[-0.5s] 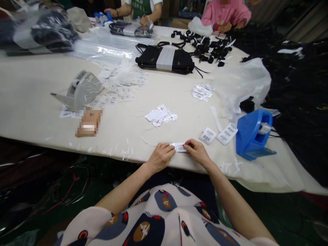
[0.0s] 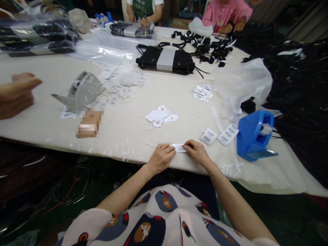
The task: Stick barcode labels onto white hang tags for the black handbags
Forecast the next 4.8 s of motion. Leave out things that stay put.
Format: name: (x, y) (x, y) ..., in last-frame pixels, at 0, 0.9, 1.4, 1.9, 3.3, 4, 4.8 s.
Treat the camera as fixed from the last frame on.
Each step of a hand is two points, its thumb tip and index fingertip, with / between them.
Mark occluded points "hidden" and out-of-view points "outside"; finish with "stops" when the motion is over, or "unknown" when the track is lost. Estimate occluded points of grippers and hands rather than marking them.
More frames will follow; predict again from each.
white hang tag with barcode label: (178, 148) (181, 148) (177, 150) (180, 148) (190, 149) (214, 81) hidden
left hand: (173, 155)/(176, 153) (174, 155)/(179, 151) (170, 150)/(174, 146) (172, 152)/(171, 145) (192, 148)/(187, 141) (187, 91)/(183, 84) (196, 141)/(199, 129)
right hand: (184, 146)/(185, 148) (187, 147)/(187, 143) (181, 157)/(178, 150) (184, 151)/(185, 145) (187, 150)/(187, 144) (220, 80)/(221, 82) (214, 237)/(210, 228)

